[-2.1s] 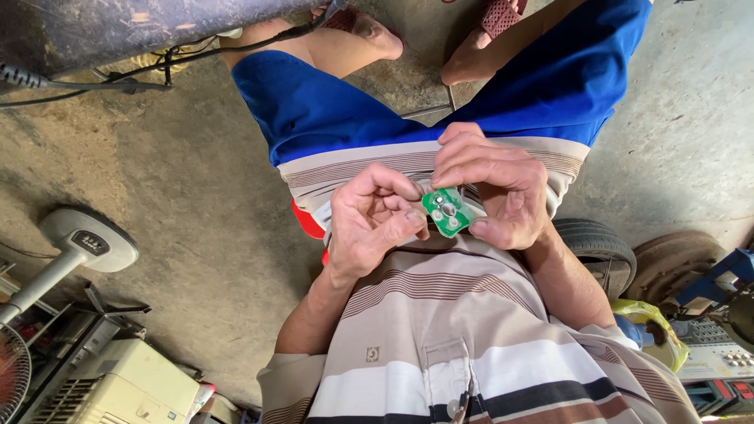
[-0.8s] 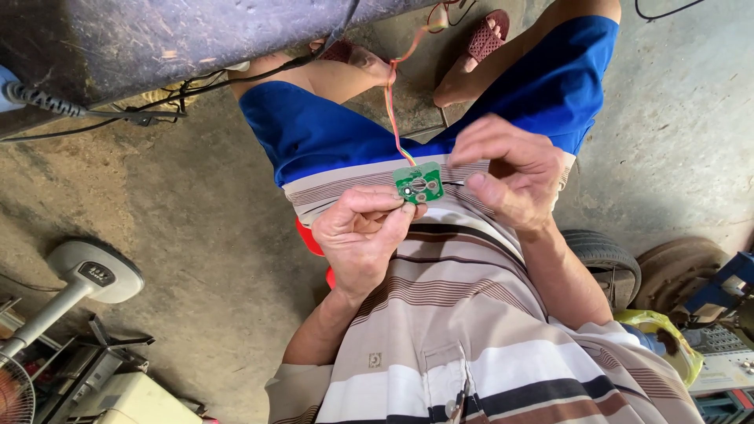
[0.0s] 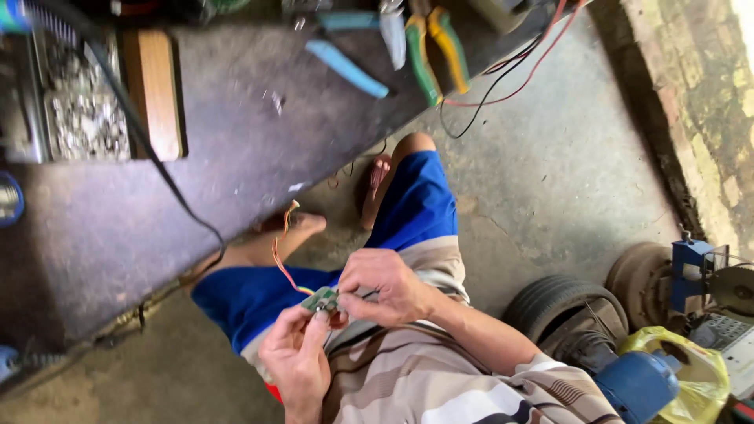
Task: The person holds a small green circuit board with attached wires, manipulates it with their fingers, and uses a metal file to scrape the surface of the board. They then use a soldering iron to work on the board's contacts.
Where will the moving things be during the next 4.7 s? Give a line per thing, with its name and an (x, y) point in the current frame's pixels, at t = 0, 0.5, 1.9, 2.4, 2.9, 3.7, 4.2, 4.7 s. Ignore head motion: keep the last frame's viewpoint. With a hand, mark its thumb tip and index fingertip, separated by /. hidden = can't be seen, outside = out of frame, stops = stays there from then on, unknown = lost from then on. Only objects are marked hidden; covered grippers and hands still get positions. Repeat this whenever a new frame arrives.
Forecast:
small green circuit board with wires: (323, 302) (316, 280) (348, 262) (347, 266) (343, 272) (521, 216) (510, 211) (495, 211)
thin orange-handled tool: hidden hidden hidden hidden hidden (532, 225) (520, 224) (515, 216)
left hand: (323, 315)/(318, 311) (318, 294)/(310, 285) (345, 272)/(342, 265) (346, 279)/(341, 274) (341, 285)/(338, 276) (517, 227)/(516, 217) (504, 238)/(513, 212) (505, 222)/(519, 214)
right hand: (338, 297)/(341, 300) (474, 137)/(472, 154) outside outside (598, 139)/(607, 178) (516, 239)/(516, 231) (512, 219)/(507, 218) (503, 220)/(500, 224)

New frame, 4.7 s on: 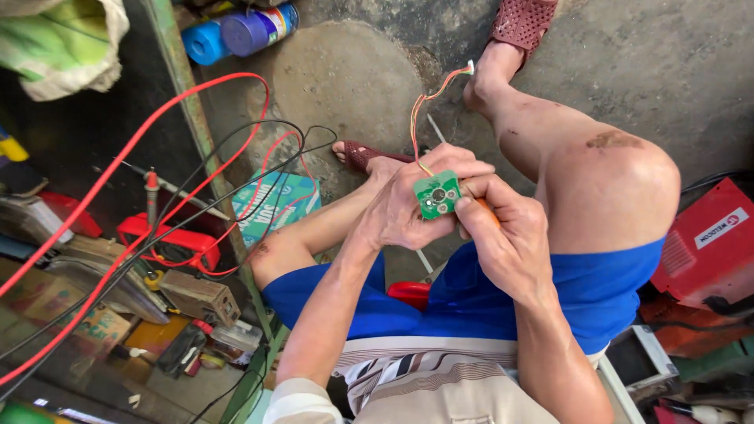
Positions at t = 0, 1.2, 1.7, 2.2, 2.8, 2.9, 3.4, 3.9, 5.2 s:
small green circuit board with wires: (437, 194) (536, 231) (619, 350) (621, 359) (499, 246) (470, 219) (372, 252) (320, 401) (306, 358)
thin orange-handled tool: (474, 194) (171, 30) (154, 28) (202, 0) hidden hidden hidden hidden hidden
dark flat metal file: hidden hidden hidden hidden (221, 63) (255, 75) (429, 190) (335, 359) (339, 371)
left hand: (468, 205)/(490, 176) (190, 20)/(170, 8) (218, 21)/(223, 28) (194, 8)/(209, 22) (207, 114)/(224, 119) (252, 141)/(268, 148) (395, 278)/(410, 291) (323, 411)/(306, 394) (315, 369)/(311, 354)
right hand: (465, 199)/(456, 216) (529, 230)/(523, 234) (521, 105)/(507, 61) (493, 97)/(499, 70) unknown

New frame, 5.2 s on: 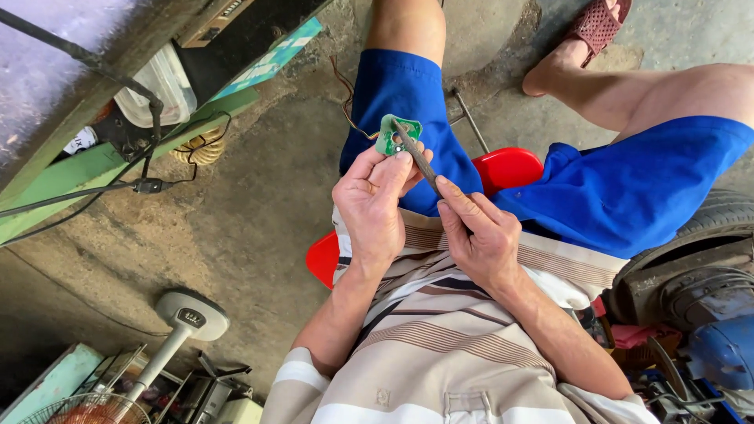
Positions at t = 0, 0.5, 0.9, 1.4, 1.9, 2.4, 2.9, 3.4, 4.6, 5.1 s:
dark flat metal file: (432, 179) (429, 181) (432, 177) (435, 180) (441, 150) (445, 182) stops
right hand: (444, 202)/(435, 181) (445, 203)/(434, 184) (446, 200)/(436, 181) (450, 203)/(438, 186) (457, 183)/(449, 165) (460, 205)/(451, 187) stops

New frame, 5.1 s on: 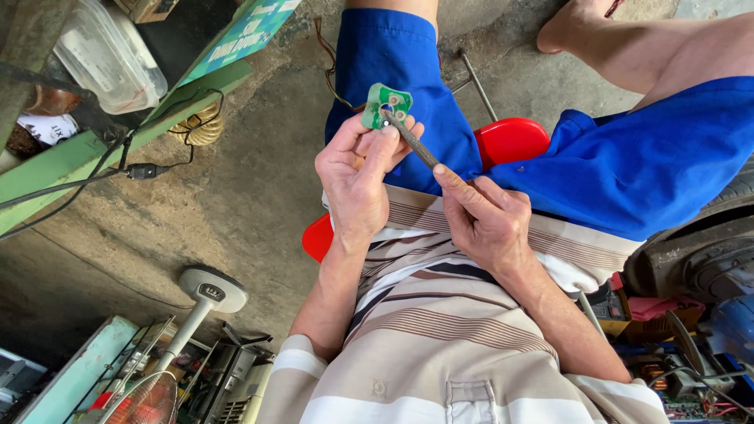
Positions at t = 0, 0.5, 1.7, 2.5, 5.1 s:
small green circuit board with wires: (386, 107) (389, 107) (389, 107) (392, 107) (439, 138)
dark flat metal file: (431, 163) (438, 166) (439, 169) (453, 161) hidden
left hand: (397, 128)/(395, 112) (397, 127)/(397, 113) (396, 126)/(397, 113) (400, 128)/(398, 115) (445, 178)/(414, 114)
right hand: (457, 186)/(436, 168) (461, 187)/(438, 170) (459, 189)/(439, 173) (472, 186)/(455, 170) outside

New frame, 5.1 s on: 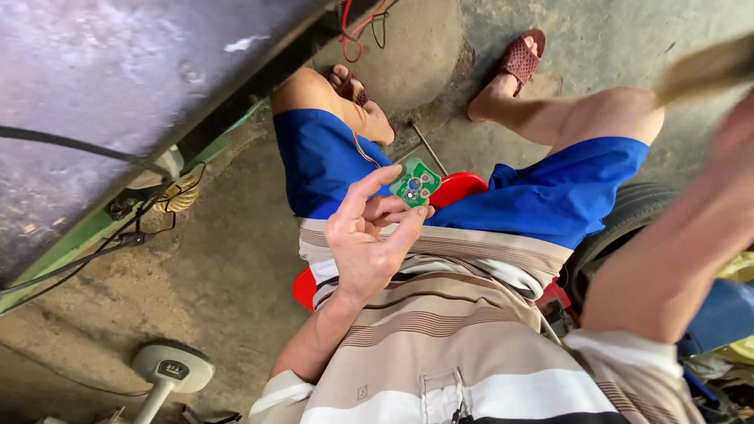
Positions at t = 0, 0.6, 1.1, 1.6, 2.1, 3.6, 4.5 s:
small green circuit board with wires: (415, 184) (448, 195) (443, 188) (454, 187) (436, 195) (442, 208) (446, 209)
dark flat metal file: hidden (637, 338) (541, 241) (594, 317) (500, 219) (504, 245) (502, 245)
paintbrush with orange-brown handle: (725, 64) (605, 252) (549, 202) (567, 244) (525, 197) (493, 227) (493, 231)
left hand: (421, 209)/(397, 169) (450, 221)/(435, 181) (442, 213)/(436, 183) (433, 207)/(447, 187) (435, 210)/(434, 186) (434, 227)/(423, 213) (427, 220)/(432, 221)
right hand: outside/(743, 79) (557, 239)/(564, 230) (519, 203)/(517, 207) (525, 235)/(516, 228) (512, 189)/(510, 204) (450, 215)/(449, 227) (456, 217)/(455, 232)

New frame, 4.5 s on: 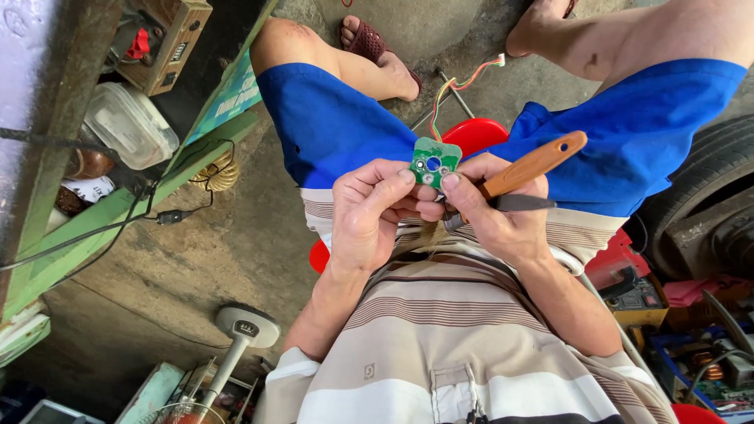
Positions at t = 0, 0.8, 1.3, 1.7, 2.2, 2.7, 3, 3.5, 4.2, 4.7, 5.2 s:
small green circuit board with wires: (435, 163) (436, 166) (427, 165) (429, 174) (423, 196) (429, 207) (430, 205) (433, 206) (419, 176) (427, 183) (427, 188)
dark flat metal file: (509, 203) (515, 220) (482, 202) (498, 202) (481, 234) (485, 234) (487, 236) (491, 237) (503, 200) (485, 215) (486, 241)
paintbrush with orange-brown handle: (497, 185) (501, 193) (491, 184) (492, 179) (482, 198) (477, 196) (478, 196) (482, 197) (493, 179) (489, 187) (487, 200)
left hand: (410, 177)/(418, 179) (407, 184)/(419, 178) (405, 181)/(412, 178) (405, 181)/(408, 169) (413, 201)/(406, 187) (421, 210)/(414, 209) (421, 208)/(413, 205) (421, 206)/(413, 206) (405, 180)/(400, 170) (409, 185)/(410, 180) (410, 195)/(413, 194)
right hand: (450, 172)/(450, 190) (451, 178)/(459, 195) (440, 172)/(451, 171) (441, 171)/(453, 171) (421, 184)/(433, 185) (433, 199)/(436, 199) (432, 195)/(438, 199) (427, 188)/(440, 196) (440, 172)/(457, 167) (424, 182)/(428, 171) (431, 188)/(433, 183)

